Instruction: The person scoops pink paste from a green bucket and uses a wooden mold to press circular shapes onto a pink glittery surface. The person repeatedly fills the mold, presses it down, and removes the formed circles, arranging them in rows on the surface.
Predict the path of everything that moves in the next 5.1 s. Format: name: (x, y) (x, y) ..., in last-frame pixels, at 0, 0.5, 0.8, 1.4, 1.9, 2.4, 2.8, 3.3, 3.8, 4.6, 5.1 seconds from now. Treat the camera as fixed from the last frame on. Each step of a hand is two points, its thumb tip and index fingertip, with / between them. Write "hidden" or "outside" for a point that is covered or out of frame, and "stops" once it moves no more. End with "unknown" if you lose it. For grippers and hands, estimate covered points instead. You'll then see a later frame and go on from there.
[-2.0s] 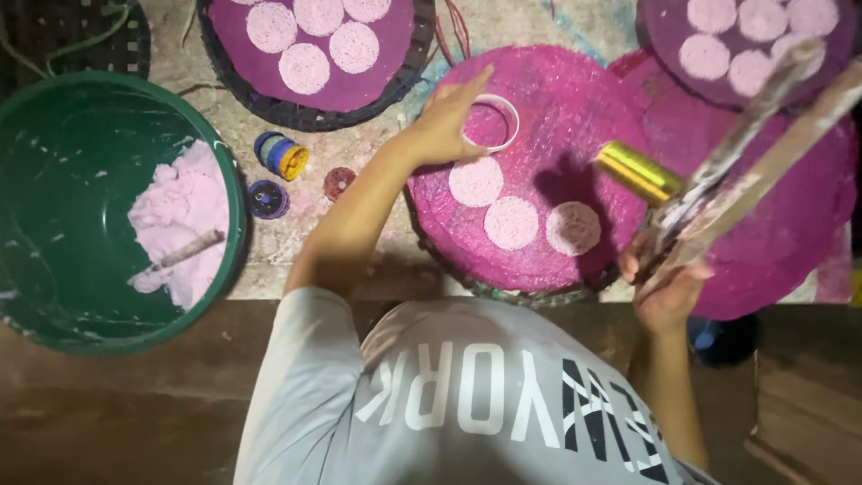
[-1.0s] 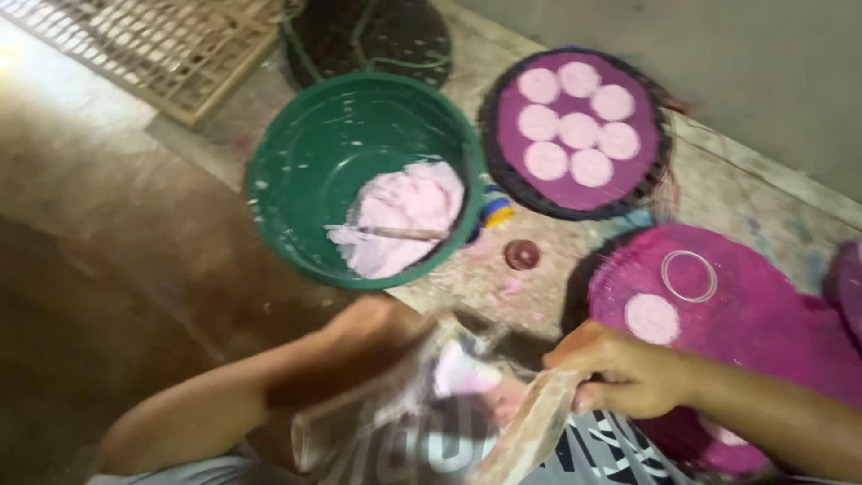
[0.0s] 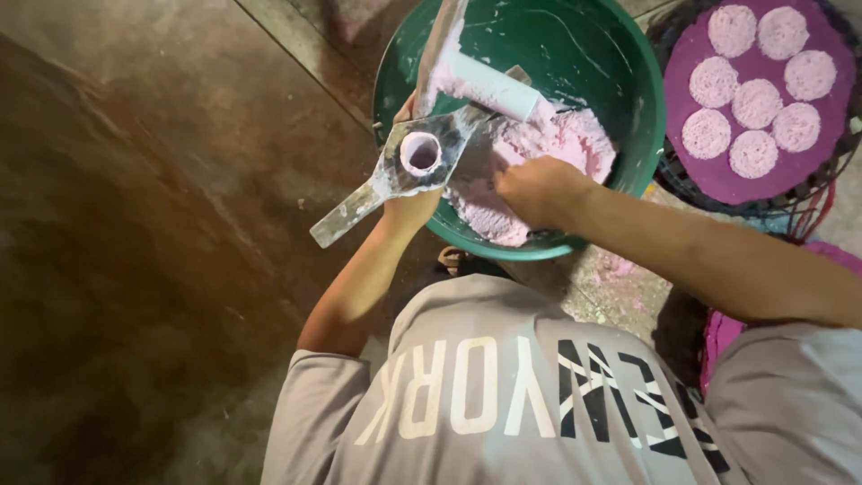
wooden press mold with brass nozzle: (420, 148) (482, 166) (511, 175) (510, 192) (514, 180) (486, 119) (478, 108) (566, 154) (771, 401) outside outside
paste-covered spatula: (488, 175) (573, 200) (554, 170) (549, 188) (557, 173) (522, 172) (525, 156) (517, 167) (509, 177) stops
round tray with glittery pink mat: (768, 310) (768, 310) (768, 310) (768, 310) (768, 310) (768, 310) (768, 310) (768, 310) (768, 310) (782, 403) (819, 399)
left hand: (448, 148)/(431, 115) (494, 168)/(491, 114) (527, 207)/(533, 142) (542, 209)/(548, 140) (531, 215)/(539, 154) (500, 126)/(480, 62) (495, 111)/(457, 53) (545, 200)/(557, 192) (665, 389)/(712, 371) (786, 311)/(802, 279) (719, 353)/(745, 336)
right hand: (516, 201)/(521, 195) (645, 216)/(623, 211) (587, 201)/(577, 188) (574, 231)/(571, 205) (602, 214)/(599, 199) (552, 208)/(547, 166) (554, 189)/(555, 159) (635, 203)/(663, 141) outside outside outside

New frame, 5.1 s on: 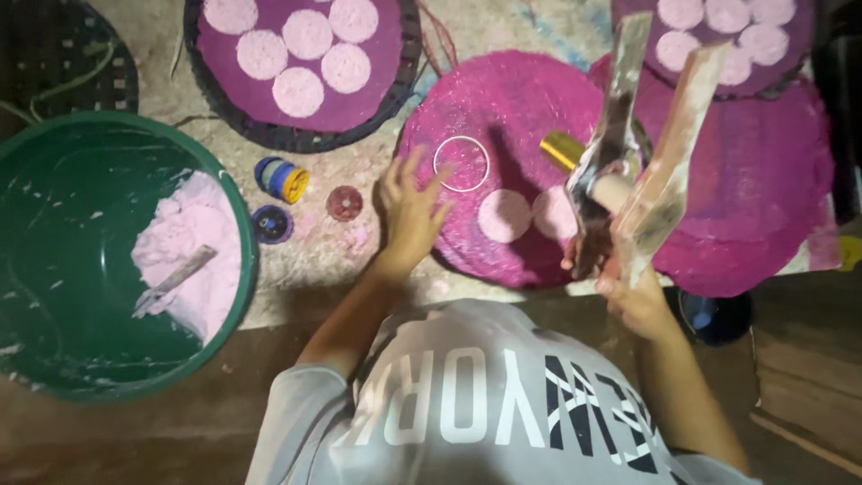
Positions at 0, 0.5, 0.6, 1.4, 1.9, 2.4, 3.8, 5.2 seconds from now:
wooden press mold with brass nozzle: (622, 195) (569, 186) (526, 193) (462, 156) (463, 139) (483, 140) (617, 140) (470, 98)
white plastic ring: (461, 163) (451, 177) (447, 174) (442, 171) (440, 169) (440, 169) (455, 123) (418, 119)
round tray with glittery pink mat: (512, 170) (503, 155) stops
left hand: (449, 204)/(444, 175) (468, 200)/(464, 161) (432, 139)/(468, 111) (357, 88)/(367, 91) (364, 57)/(376, 66) (380, 70)/(396, 75) (460, 168)/(449, 81) (358, 40)/(384, 59)
right hand: (599, 284)/(585, 229) (581, 259)/(545, 226) (579, 243)/(521, 237) (503, 168)/(517, 224) (498, 155)/(505, 187) (515, 158)/(531, 204) (648, 196)/(592, 171) (503, 102)/(523, 124)

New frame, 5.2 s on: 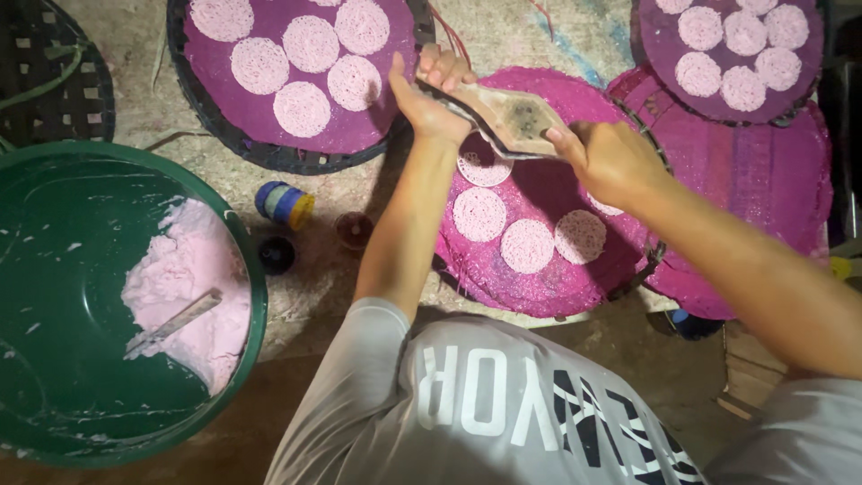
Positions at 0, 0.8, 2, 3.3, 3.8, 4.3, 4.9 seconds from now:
wooden press mold with brass nozzle: (516, 124) (568, 74) (177, 432) outside (63, 413) (52, 400) outside
paste-covered spatula: (176, 321) (176, 321) (176, 321) (161, 339) (79, 403) (61, 405) (60, 387)
left hand: (398, 52)/(426, 75) (395, 53)/(420, 73) (187, 460)/(204, 435) outside (104, 388)/(10, 365) (90, 376)/outside outside
right hand: (554, 133)/(567, 153) (616, 112)/(622, 113) (160, 320)/(106, 377) (152, 342)/(148, 334) (87, 416)/(50, 409) (73, 416)/(63, 407) (105, 395)/(40, 394)

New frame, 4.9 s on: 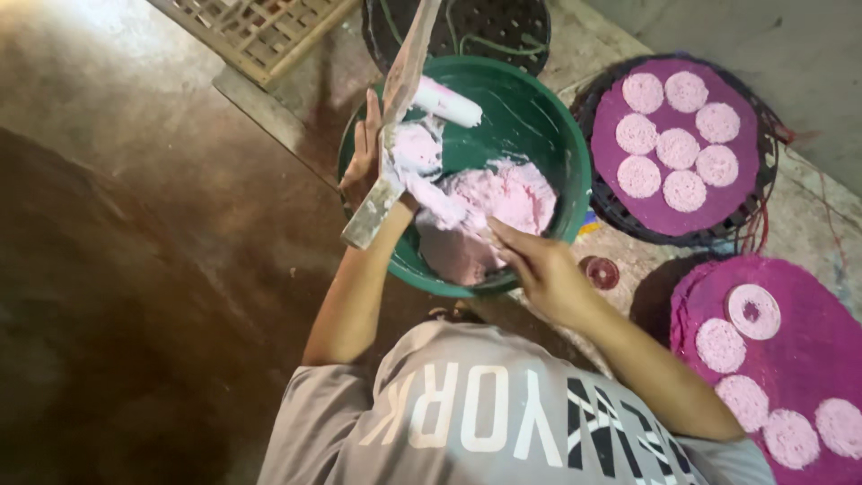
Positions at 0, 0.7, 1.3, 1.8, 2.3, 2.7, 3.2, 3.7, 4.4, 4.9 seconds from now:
wooden press mold with brass nozzle: (411, 148) (379, 149) (384, 149) (554, 242) (793, 407) outside outside (856, 317) outside outside
white plastic ring: (753, 311) (753, 311) (753, 311) (753, 311) (753, 311) (753, 311) (753, 311) (753, 311) (759, 309) (716, 323)
paste-covered spatula: (465, 220) (538, 123) (468, 156) (469, 185) (470, 208) stops
round tray with glittery pink mat: (778, 370) (778, 370) (778, 370) (778, 370) (778, 370) (778, 370) (778, 370) (778, 370) (778, 370) (750, 389)
left hand: (426, 139)/(367, 82) (395, 188)/(398, 146) (400, 194)/(413, 150) (539, 289)/(560, 294) (709, 406)/(744, 370) outside (847, 202)/outside (830, 204)/(852, 219) (725, 301)/(764, 282) (687, 289)/(687, 284)
right hand: (505, 252)/(492, 217) (565, 165)/(555, 131) (515, 184)/(500, 154) (693, 241)/(664, 160) outside outside outside/(840, 405) outside/(828, 396) outside/(833, 376) outside

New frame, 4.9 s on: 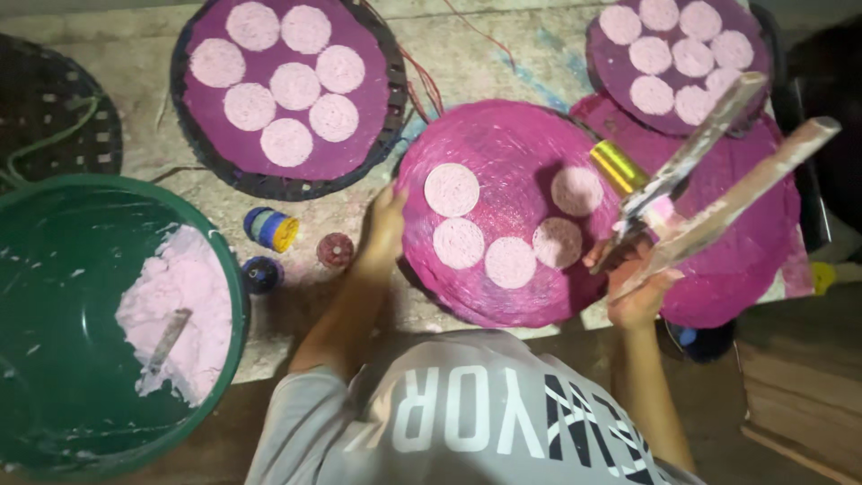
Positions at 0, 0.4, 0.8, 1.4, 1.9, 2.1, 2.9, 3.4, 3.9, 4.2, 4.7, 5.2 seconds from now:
wooden press mold with brass nozzle: (667, 216) (697, 226) (699, 247) (680, 235) (504, 211) (477, 182) (460, 178) (473, 169) (483, 169) (499, 158) (589, 200) (642, 236)
white plastic ring: (451, 190) (451, 190) (491, 244) (457, 202) (445, 209) (445, 209) (445, 209) (445, 209) (445, 209) (449, 207) stops
left hand: (405, 192)/(409, 180) (461, 277)/(439, 201) (490, 278)/(481, 197) (466, 240)/(439, 160) (372, 117)/(437, 100) (346, 110)/(376, 126) (352, 105)/(371, 123) (373, 103)/(388, 115) (382, 120)/(425, 114) (429, 188)/(418, 160) (443, 237)/(444, 231) (442, 239)/(441, 164)
right hand: (680, 285)/(618, 236) (709, 292)/(648, 240) (708, 309)/(650, 256) (692, 298)/(637, 250) (557, 218)/(537, 260) (526, 192)/(539, 239) (490, 195)/(497, 203) (509, 184)/(520, 207) (515, 188)/(511, 202) (532, 181)/(527, 199) (611, 247)/(569, 232) (656, 283)/(609, 264)

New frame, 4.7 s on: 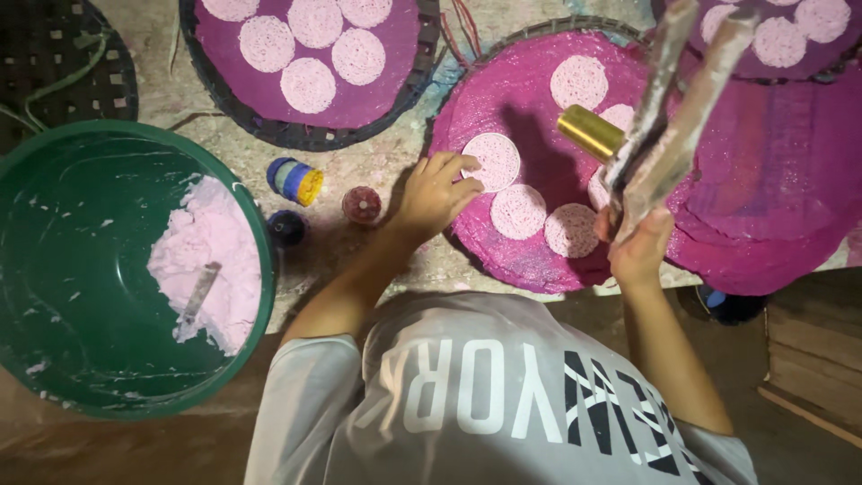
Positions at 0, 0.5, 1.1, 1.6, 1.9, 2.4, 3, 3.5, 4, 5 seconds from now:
wooden press mold with brass nozzle: (646, 162) (702, 204) (734, 229) (634, 295) (599, 402) outside (44, 445) (47, 417) (36, 417) (122, 385)
white plastic ring: (490, 163) (490, 163) (539, 147) (543, 158) (543, 158) (543, 158) (543, 158) (543, 158) (543, 158) hidden
paste-covered spatula: (198, 296) (198, 296) (198, 296) (198, 296) (198, 296) (198, 296) (156, 347) (155, 333) (129, 333) (114, 395)
left hand: (477, 198)/(478, 191) (474, 200)/(479, 116) (527, 184)/(554, 87) (627, 285)/(682, 240) (560, 395)/(587, 384) (251, 480)/(250, 455) (80, 425)/(66, 416) (63, 396)/(8, 403) (45, 391)/outside (166, 376)/(67, 345)
right hand: (669, 217)/(618, 198) (713, 257)/(658, 234) (738, 285)/(683, 247) (657, 348)/(666, 287) (661, 353)/(658, 322) (346, 477)/(338, 423) (172, 340)/(159, 326) (154, 325)/(166, 318) (126, 340)/(139, 330) (136, 403)/(111, 397)

